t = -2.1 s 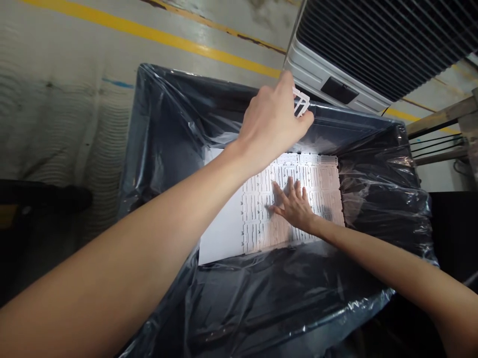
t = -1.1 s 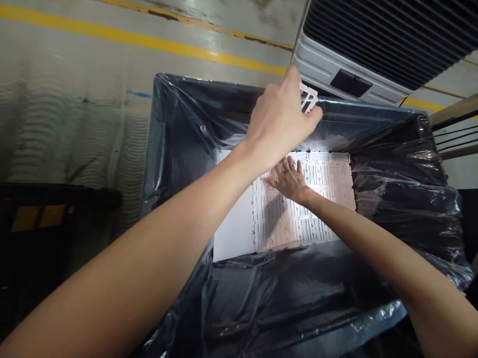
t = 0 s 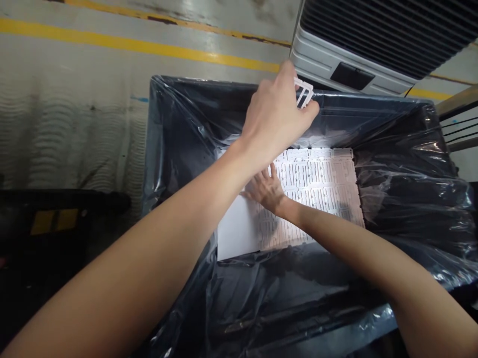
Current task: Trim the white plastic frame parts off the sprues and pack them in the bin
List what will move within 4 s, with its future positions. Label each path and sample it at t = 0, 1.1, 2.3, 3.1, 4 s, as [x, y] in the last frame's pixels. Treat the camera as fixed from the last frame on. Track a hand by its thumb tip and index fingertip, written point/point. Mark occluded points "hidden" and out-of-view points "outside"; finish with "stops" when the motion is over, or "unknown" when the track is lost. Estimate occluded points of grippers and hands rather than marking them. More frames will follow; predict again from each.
left hand: [307, 103]/[306, 93] [308, 100]/[308, 90] [304, 100]/[302, 85] stops
right hand: [241, 192]/[245, 166] [258, 175]/[269, 157] [259, 209]/[259, 180] [262, 206]/[261, 179] [268, 216]/[267, 188]

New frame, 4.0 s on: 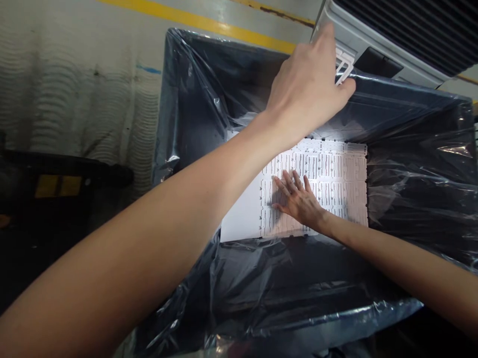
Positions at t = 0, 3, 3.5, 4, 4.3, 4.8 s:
right hand: [273, 205]/[275, 177] [275, 169]/[280, 164] [254, 164]/[256, 162] [240, 186]/[231, 181] unknown

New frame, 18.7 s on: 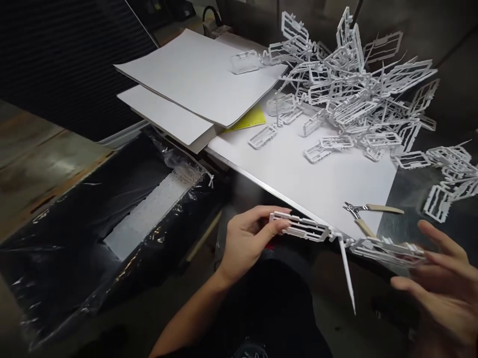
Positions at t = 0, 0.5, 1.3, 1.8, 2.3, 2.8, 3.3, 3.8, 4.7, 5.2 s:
white plastic frame with sprue: [385, 252] [391, 263] [374, 245] [363, 209] [361, 176] [374, 185] [369, 184] [369, 188] [335, 177] [335, 187]
white plastic frame: [300, 227] [304, 235] [294, 230] [293, 215] [292, 199] [297, 205] [294, 206] [296, 208] [275, 174] [278, 170]
side cutters with beige handles: [364, 215] [364, 215] [364, 215] [364, 215] [356, 227] [346, 230] [344, 229] [342, 227] [370, 195] [390, 182]
left hand: [290, 221]/[291, 213] [294, 244]/[290, 207] [286, 239]/[285, 212] [286, 225]/[289, 200] [287, 210]/[284, 185] [289, 217]/[289, 191] [287, 218]/[287, 192] [287, 219]/[288, 193] [276, 184]/[265, 160] unknown
right hand: [383, 271]/[426, 257] [402, 271]/[417, 275] [389, 251]/[396, 253] [378, 236]/[388, 206] [360, 242]/[362, 238] [339, 235]/[333, 231] [333, 230]/[326, 227] [331, 226]/[327, 229] [357, 198]/[366, 187] [383, 181]/[375, 185]

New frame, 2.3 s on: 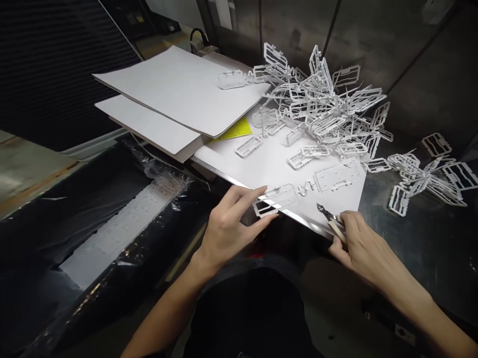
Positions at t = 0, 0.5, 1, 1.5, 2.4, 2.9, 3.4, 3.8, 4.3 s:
white plastic frame with sprue: [333, 178] [343, 185] [339, 184] [340, 187] [313, 180] [313, 189] [314, 198] [302, 187] [307, 187]
white plastic frame: [275, 201] [280, 206] [277, 207] [279, 208] [259, 180] [262, 176] stops
side cutters with beige handles: [332, 223] [323, 225] [322, 224] [319, 222] [341, 194] [356, 182] [350, 200] [345, 197] [361, 203]
left hand: [271, 212]/[267, 188] [273, 217]/[271, 193] [271, 219]/[270, 193] [272, 220]/[270, 194] [261, 189]/[250, 167] unknown
right hand: [337, 236]/[339, 233] [317, 230]/[314, 228] [312, 226]/[308, 225] [311, 222]/[308, 227] [332, 197]/[338, 188] [351, 181]/[345, 185] [327, 195]/[329, 200] [342, 202]/[329, 206] [353, 209]/[341, 214]

